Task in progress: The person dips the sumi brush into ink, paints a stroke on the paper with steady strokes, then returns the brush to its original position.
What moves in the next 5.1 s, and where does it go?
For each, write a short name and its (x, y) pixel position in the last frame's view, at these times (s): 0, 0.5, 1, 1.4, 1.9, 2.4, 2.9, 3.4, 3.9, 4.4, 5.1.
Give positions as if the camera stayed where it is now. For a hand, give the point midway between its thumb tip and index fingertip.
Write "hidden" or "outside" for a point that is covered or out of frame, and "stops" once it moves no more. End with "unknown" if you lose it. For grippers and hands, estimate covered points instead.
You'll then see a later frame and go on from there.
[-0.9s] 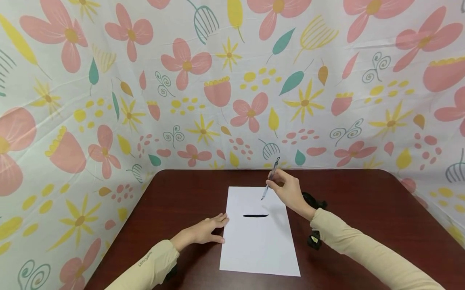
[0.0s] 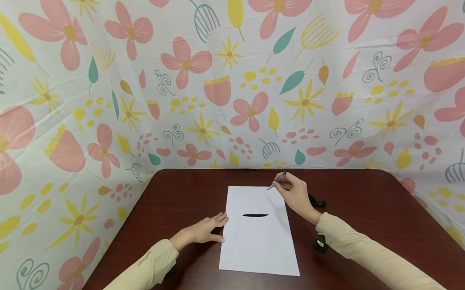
gray sumi brush: (277, 180) (280, 186) (282, 190) (284, 193) (285, 198) (291, 198) (295, 199) (299, 202) (305, 205) (309, 205) (317, 210)
right hand: (281, 182) (284, 187) (287, 190) (290, 192) (292, 198) (297, 200) (302, 202) (306, 205) (311, 209) (315, 211) (324, 215)

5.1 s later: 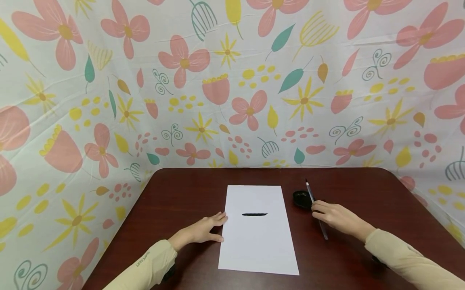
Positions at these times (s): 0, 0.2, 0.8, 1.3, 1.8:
gray sumi brush: (316, 209) (318, 210) (323, 214) stops

